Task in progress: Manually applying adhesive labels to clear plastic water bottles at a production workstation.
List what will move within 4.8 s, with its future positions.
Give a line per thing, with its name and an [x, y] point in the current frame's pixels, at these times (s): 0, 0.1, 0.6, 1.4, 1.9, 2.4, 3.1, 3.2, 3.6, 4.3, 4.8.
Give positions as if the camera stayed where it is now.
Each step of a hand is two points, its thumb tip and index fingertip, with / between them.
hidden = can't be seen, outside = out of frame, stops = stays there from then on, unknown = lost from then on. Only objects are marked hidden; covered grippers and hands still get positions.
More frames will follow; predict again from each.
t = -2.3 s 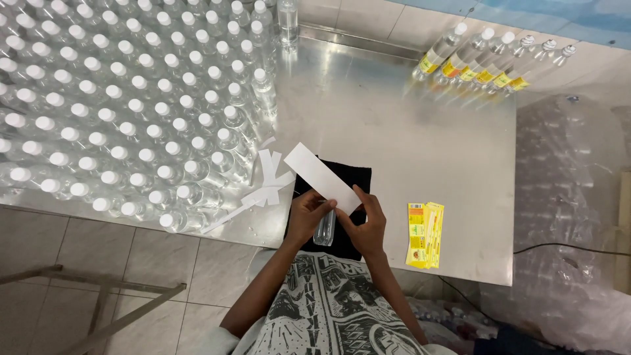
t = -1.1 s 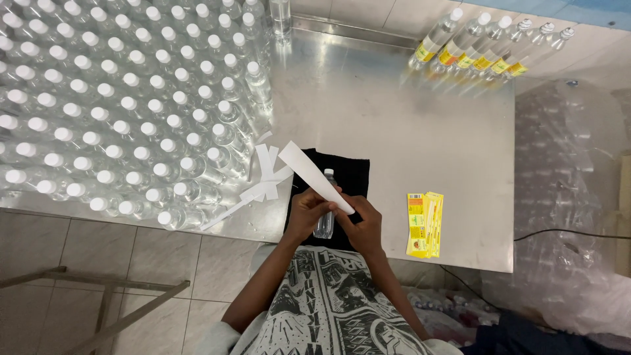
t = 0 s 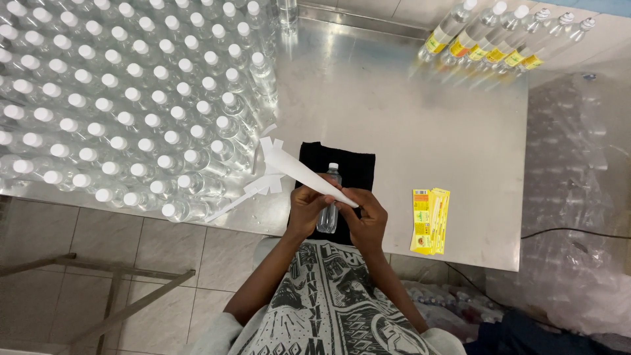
yellow adhesive label: [311, 177] [309, 176] [312, 172] [309, 191] [242, 217] [268, 210] [273, 219] [270, 215] [269, 208] [223, 203] [212, 208]
white backing paper strip: hidden hidden hidden [358, 175] [295, 168] [294, 225] hidden hidden hidden [298, 153] [260, 171]
left hand: [334, 195]/[334, 182] [334, 195]/[333, 186] [335, 194]/[337, 187] [289, 194]/[291, 197] [225, 224]/[229, 223] [253, 209]/[254, 200] [273, 205]/[275, 203] [276, 205]/[276, 204] [266, 206]/[267, 204] [189, 228]/[188, 226] [201, 215]/[202, 213]
right hand: [338, 202]/[345, 189] [338, 203]/[343, 191] [341, 201]/[344, 189] [389, 166]/[387, 164] [319, 147]/[325, 143] [278, 195]/[273, 191] [277, 209]/[272, 192] [280, 206]/[276, 193] [276, 203]/[270, 195] [324, 137]/[323, 141] [255, 162]/[259, 143]

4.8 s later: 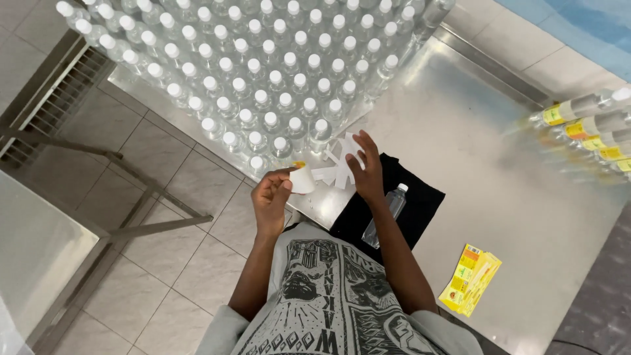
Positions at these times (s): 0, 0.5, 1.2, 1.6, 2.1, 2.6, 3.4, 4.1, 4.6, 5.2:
yellow adhesive label: [301, 177] [387, 218] [402, 227] [383, 227] [380, 232] [379, 232] [376, 233] [376, 231] [372, 226] [371, 225]
left hand: [289, 180]/[290, 178] [356, 229]/[358, 223] [371, 213]/[381, 206] [358, 219]/[358, 189] [356, 224]/[355, 193] [355, 225]/[354, 195] [354, 225]/[353, 196] [354, 225]/[353, 197] [354, 222]/[352, 195] [353, 225]/[342, 193]
right hand: [347, 153]/[354, 136] [430, 190]/[390, 180] [425, 244]/[444, 227] [405, 240]/[413, 234] [401, 245]/[409, 239] [400, 245]/[408, 240] [397, 246]/[405, 241] [378, 231]/[414, 220] [366, 235]/[405, 211] [387, 194]/[411, 197]

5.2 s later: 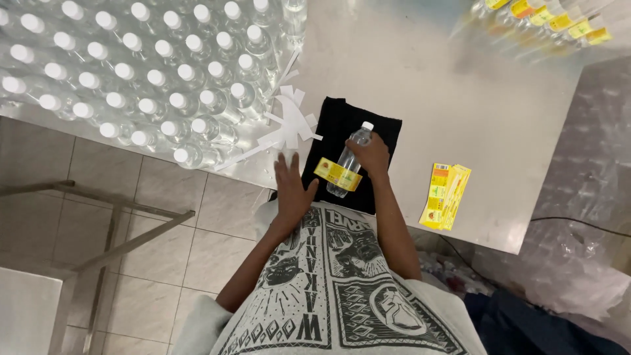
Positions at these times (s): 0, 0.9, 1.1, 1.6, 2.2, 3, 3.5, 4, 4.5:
clear plastic water bottle: [350, 161] [354, 167] [356, 169] [349, 142] [363, 147] [401, 108] outside outside outside
yellow adhesive label: [338, 175] [340, 193] [340, 191] [375, 161] [374, 172] [403, 142] [457, 51] outside outside
left hand: [317, 182]/[295, 154] [340, 138]/[369, 154] [314, 131]/[339, 119] [344, 112]/[331, 110] [365, 133]/[357, 117] [385, 68]/[420, 61] [470, 16]/outside outside [383, 95]/[378, 85]
right hand: [342, 138]/[371, 132] [353, 159]/[369, 139] [354, 160]/[371, 133] [351, 185]/[373, 158] [350, 164]/[381, 140] [379, 167]/[381, 140] [442, 109]/[463, 101] [460, 160]/[465, 158] [413, 125]/[414, 126]

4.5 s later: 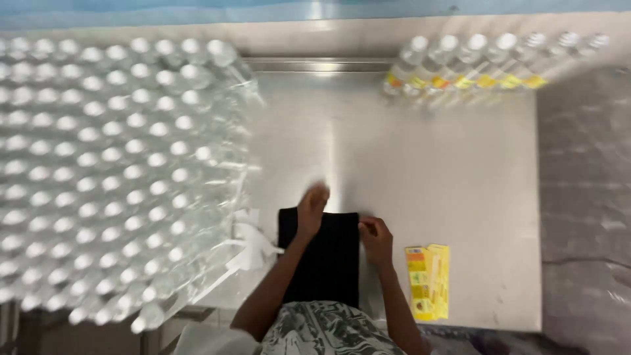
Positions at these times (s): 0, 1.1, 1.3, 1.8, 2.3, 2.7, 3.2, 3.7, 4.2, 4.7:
clear plastic water bottle: hidden [268, 256] [307, 271] stops
yellow adhesive label: hidden hidden hidden hidden [432, 266] [430, 268] [325, 262] [266, 265] [270, 275] [272, 279]
left hand: [325, 195]/[320, 185] [255, 286]/[247, 269] [305, 298]/[301, 270] [316, 295]/[302, 267] [307, 294]/[292, 271] [296, 290]/[282, 268] [325, 299]/[324, 289] [279, 291]/[280, 288] [293, 312]/[293, 313] [294, 311]/[297, 309]
right hand: [360, 220]/[363, 217] [254, 272]/[275, 249] [294, 271]/[316, 266] [393, 276]/[407, 271] [413, 287]/[424, 282] [419, 287]/[422, 285] [344, 286]/[333, 282] [284, 324]/[303, 297] [293, 321]/[306, 302] [292, 325]/[298, 312]

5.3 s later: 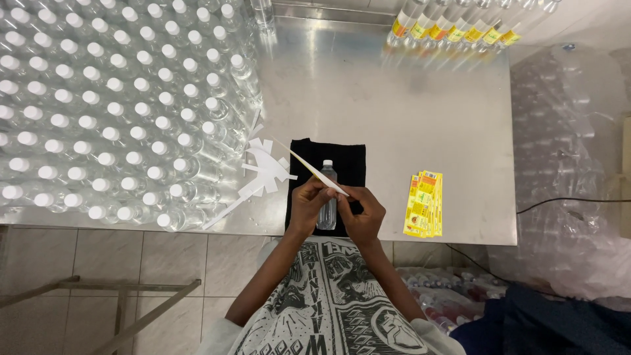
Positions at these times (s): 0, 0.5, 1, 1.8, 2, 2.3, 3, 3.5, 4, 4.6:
yellow adhesive label: [313, 170] [304, 154] [291, 202] [239, 174] [274, 159] [302, 152] [324, 152] [314, 161] [322, 152] [335, 170]
white backing paper strip: hidden hidden [335, 175] [262, 165] hidden hidden hidden hidden hidden hidden
left hand: [332, 189]/[333, 189] [328, 185]/[332, 185] [272, 202]/[277, 207] [236, 197]/[239, 193] [271, 179]/[276, 177] [297, 174]/[301, 173] [305, 184]/[309, 178] [295, 180]/[302, 181] [309, 186]/[310, 186] [251, 188]/[253, 186]
right hand: [340, 192]/[342, 185] [344, 187]/[341, 186] [364, 166]/[359, 166] [272, 177]/[265, 179] [295, 185]/[291, 186] [314, 183]/[312, 184] [318, 182]/[314, 184] [322, 186]/[317, 189] [321, 186]/[317, 189] [350, 187]/[345, 188]

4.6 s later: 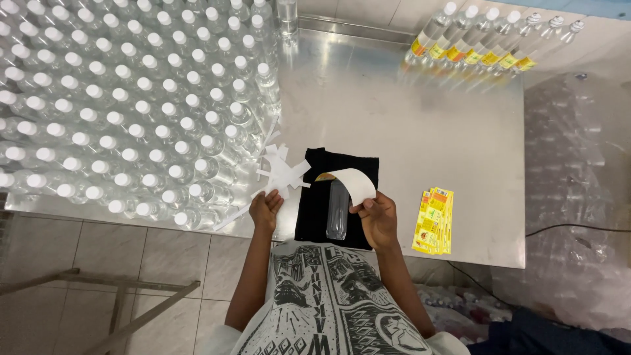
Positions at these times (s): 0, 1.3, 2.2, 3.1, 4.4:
yellow adhesive label: [352, 181] [335, 184] [341, 223] [339, 222] [331, 222]
left hand: [263, 193]/[266, 192] [306, 181]/[306, 180] [323, 226]/[319, 227] stops
right hand: [366, 199]/[361, 200] [363, 200]/[365, 204] [359, 222]/[360, 223] [356, 222]/[359, 224] [327, 193]/[352, 183]

